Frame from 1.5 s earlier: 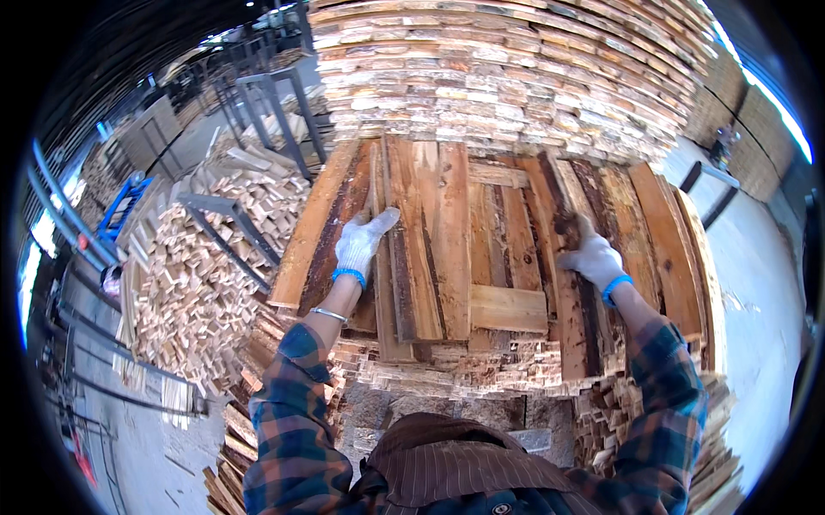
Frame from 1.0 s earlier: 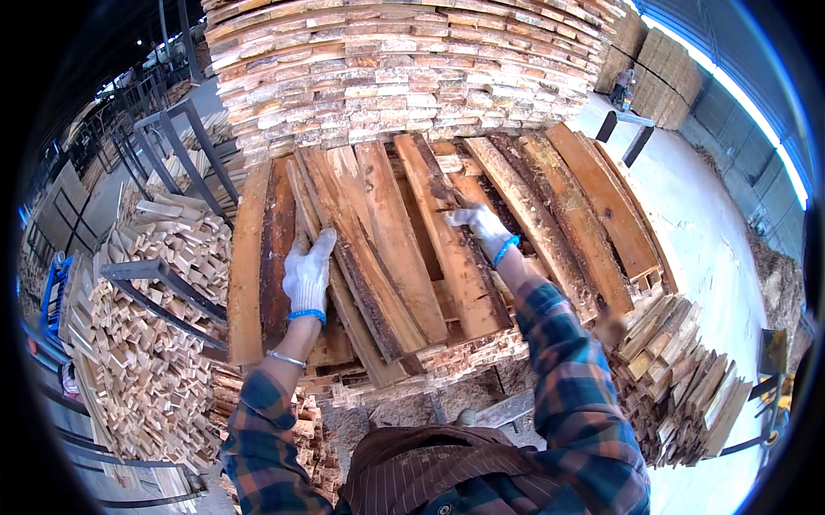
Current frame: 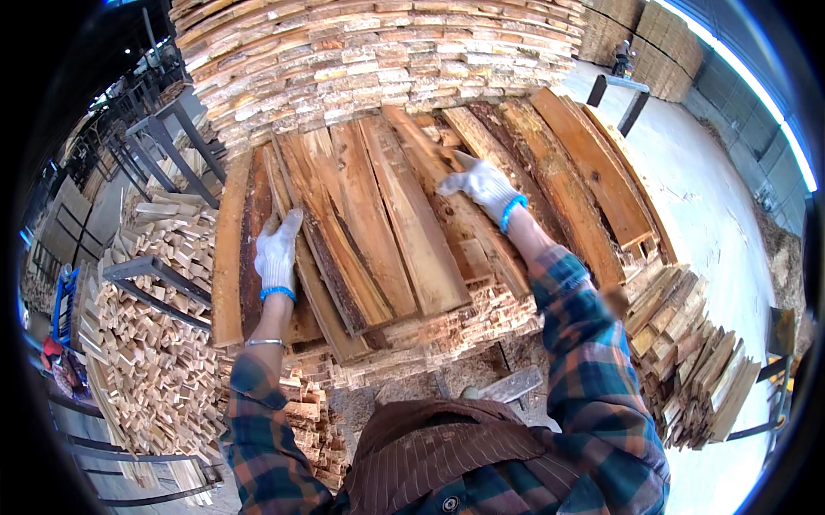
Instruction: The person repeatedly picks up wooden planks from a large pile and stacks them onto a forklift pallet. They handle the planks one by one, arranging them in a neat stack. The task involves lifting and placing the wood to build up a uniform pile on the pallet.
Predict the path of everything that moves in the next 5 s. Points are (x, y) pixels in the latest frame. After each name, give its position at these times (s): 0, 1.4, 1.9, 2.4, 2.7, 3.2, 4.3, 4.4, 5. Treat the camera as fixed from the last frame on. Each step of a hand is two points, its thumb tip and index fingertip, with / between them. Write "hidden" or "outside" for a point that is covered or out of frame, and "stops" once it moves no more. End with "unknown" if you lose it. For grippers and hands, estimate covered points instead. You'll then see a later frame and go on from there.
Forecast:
brown plank with bark edge: (330, 234) (330, 234) (330, 234) (330, 234) (330, 234) (330, 234) (335, 219) (339, 218) (475, 190)
narrow bark-streaked plank: (454, 200) (411, 201) (421, 197) stops
orange plank with dark edge: hidden (439, 147) (439, 147) (450, 196) (450, 209) stops
pale rough-edged plank: (496, 161) (496, 161) (496, 161) (496, 161) (496, 161) (520, 175) (418, 173) (418, 173) hidden
right hand: (439, 192)/(451, 153) (425, 186)/(431, 181) (457, 207)/(475, 175) (443, 189)/(442, 173) (441, 187)/(440, 175) (495, 186)/(511, 186) (320, 241)/(342, 219) (325, 231)/(347, 216) (483, 193)/(488, 176)

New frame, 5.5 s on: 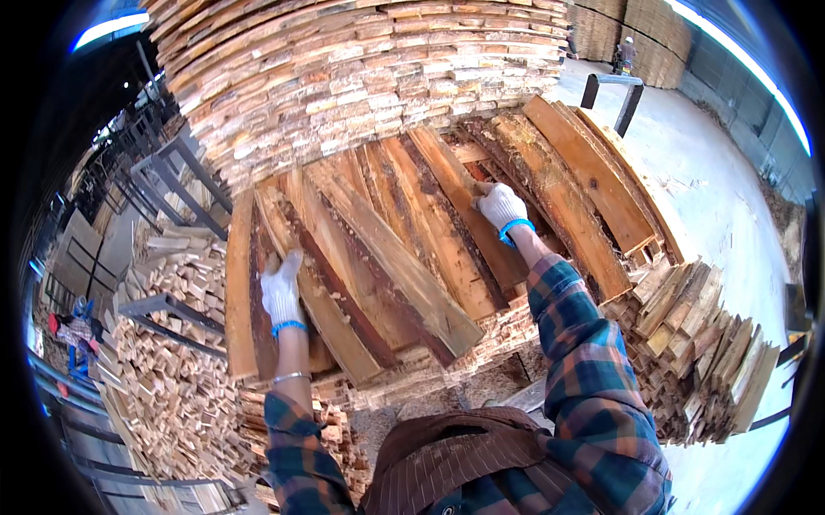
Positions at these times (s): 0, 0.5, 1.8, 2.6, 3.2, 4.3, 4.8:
plank with dark red bark edge: (320, 290) (308, 284) (282, 304) (280, 302) (282, 301) (274, 311) (224, 364)
grey-tan plank with bark edge: (393, 260) (391, 264) (340, 177) stops
orange plank with bark patches: (561, 203) (561, 203) (561, 203) (559, 167) (515, 177) (512, 194) (512, 194)
pale yellow plank: hidden hidden hidden hidden (646, 180) (632, 151) (346, 281)
left hand: (296, 253)/(293, 248) (268, 256)/(270, 248) (247, 277)/(243, 279) (245, 275)/(241, 276) (245, 275)/(247, 273) (239, 279)/(246, 276) (184, 345)/(186, 329)
right hand: (475, 199)/(478, 193) (362, 256)/(383, 235) (436, 178)/(425, 156) (551, 147)/(551, 126) (494, 184)/(502, 160) (654, 174)/(651, 157) (424, 292)/(389, 270)

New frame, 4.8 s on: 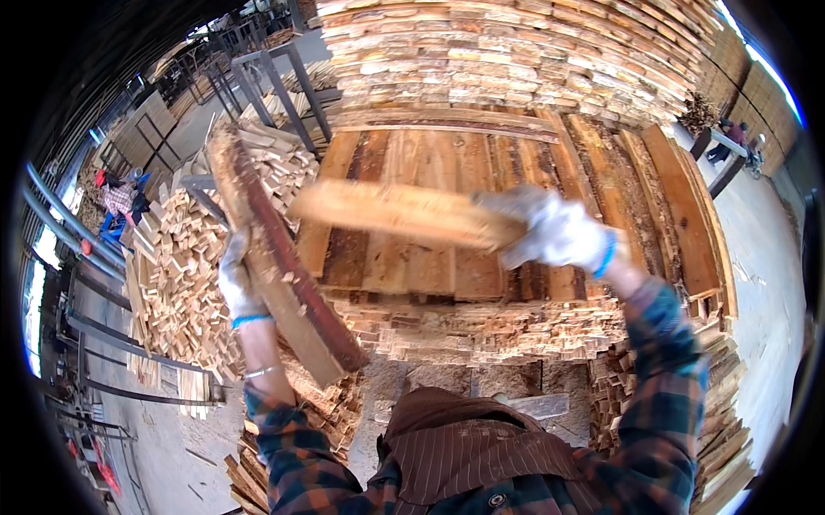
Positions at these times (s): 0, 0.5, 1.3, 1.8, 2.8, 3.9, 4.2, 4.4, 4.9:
plank with dark red bark edge: (277, 264) (268, 260) (361, 167) (355, 183) stops
pale yellow plank: (445, 219) (429, 248) (500, 251) stops
plank with dark bark end: (657, 205) (657, 205) (657, 205) (657, 205) (641, 220) (429, 199) (435, 196) (427, 198) (427, 198)
wide light orange plank: hidden hidden (734, 239) (734, 239) (716, 239) (525, 216) (520, 212) (530, 197) (305, 184)
left hand: (245, 231)/(252, 216) (241, 227)/(249, 213) (388, 162)/(375, 133) (654, 225)/(646, 227) (668, 221)/(648, 220) (439, 201)/(414, 174) (442, 194)/(424, 158) (423, 178)/(407, 163) (306, 169)/(311, 166)
right hand: (516, 255)/(493, 222) (472, 269)/(444, 233) (603, 278)/(612, 226) (682, 239)/(694, 227) (702, 241)/(707, 240) (487, 200)/(519, 163) (506, 178)/(513, 171) (517, 147)/(514, 147) (495, 174)/(513, 161)

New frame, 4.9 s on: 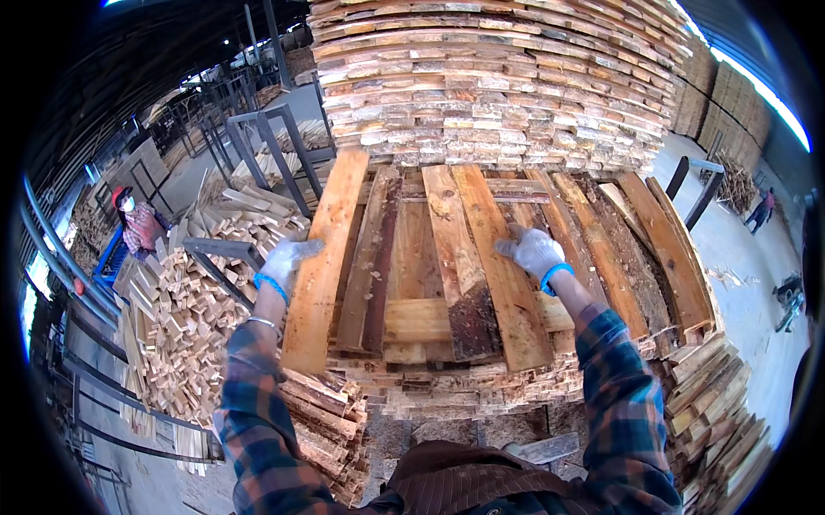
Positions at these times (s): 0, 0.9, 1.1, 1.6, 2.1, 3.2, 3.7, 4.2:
wide light orange plank: (322, 257) (331, 267) (332, 261) (335, 255) (352, 257) (342, 258) stops
golden knotty plank: (503, 264) (455, 272) (453, 268) (456, 263) (466, 256) (462, 254) stops
left hand: (320, 242)/(324, 238) (332, 246)/(334, 243) (331, 240)/(332, 240) (335, 233)/(328, 233) (349, 237)/(348, 243) (345, 233)/(340, 236) stops
right hand: (499, 241)/(514, 226) (453, 246)/(468, 232) (451, 240)/(466, 228) (456, 233)/(469, 220) (470, 229)/(479, 217) (469, 229)/(477, 218) (471, 232)/(475, 217) (460, 230)/(472, 220)

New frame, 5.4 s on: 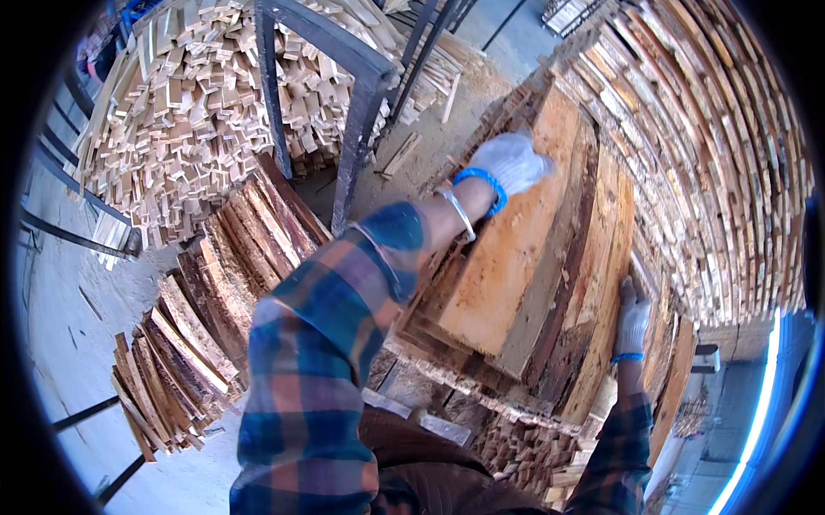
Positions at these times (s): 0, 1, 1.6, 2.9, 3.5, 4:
wide orange-brown plank: (670, 401) (670, 401) (656, 405) (668, 419) (620, 347) (627, 355)
wide light orange plank: (516, 232) (635, 287) stops
golden knotty plank: (614, 296) (601, 312) (615, 317) stops
left hand: (557, 160)/(521, 147) (583, 373)/(623, 306) (527, 409)/(568, 340) (616, 349)/(627, 307) (602, 324)/(603, 273) (599, 318)/(604, 270)
right hand: (626, 279)/(632, 271) (614, 287)/(606, 286) (661, 412)/(671, 405) (678, 416)/(682, 398) (640, 331)/(631, 320) (638, 341)/(659, 318)

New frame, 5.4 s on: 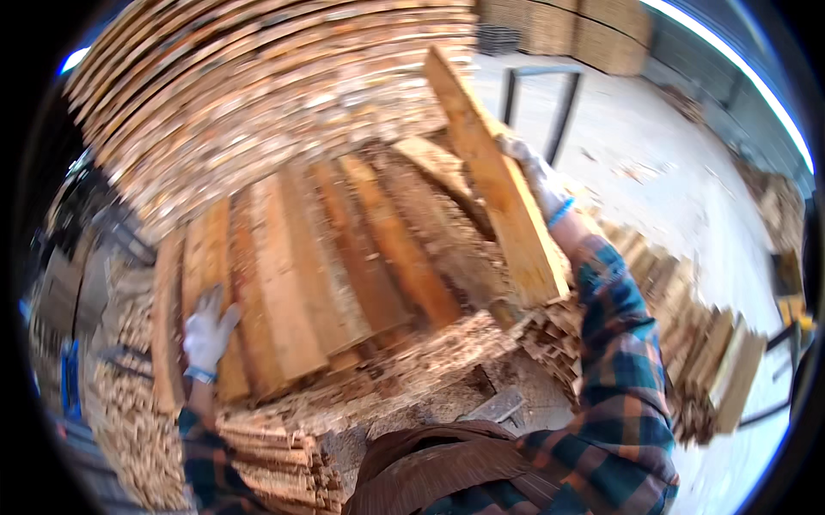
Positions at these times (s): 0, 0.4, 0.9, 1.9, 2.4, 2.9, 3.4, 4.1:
yellow-tan plank: (496, 180) (242, 201) (224, 218) (235, 205) stops
cream plank with rough edge: (552, 182) (552, 182) (552, 182) (552, 182) (552, 182) (562, 184) (326, 197) (236, 336)
smooth cream plank: (438, 170) hidden hidden (479, 185) (479, 213) stops
left hand: (233, 308)/(216, 289) (244, 303)/(225, 283) (204, 344)/(191, 328) (192, 349)/(186, 336) (185, 349)/(178, 335) (187, 350)/(180, 336) (188, 345)/(175, 333) (238, 354)/(211, 313)
right hand: (512, 143)/(489, 152) (277, 218)/(273, 187) (251, 224)/(237, 202) (421, 203)/(420, 161) (515, 198)/(519, 170) (560, 186)/(556, 176) (369, 233)/(349, 188) (254, 362)/(226, 332)

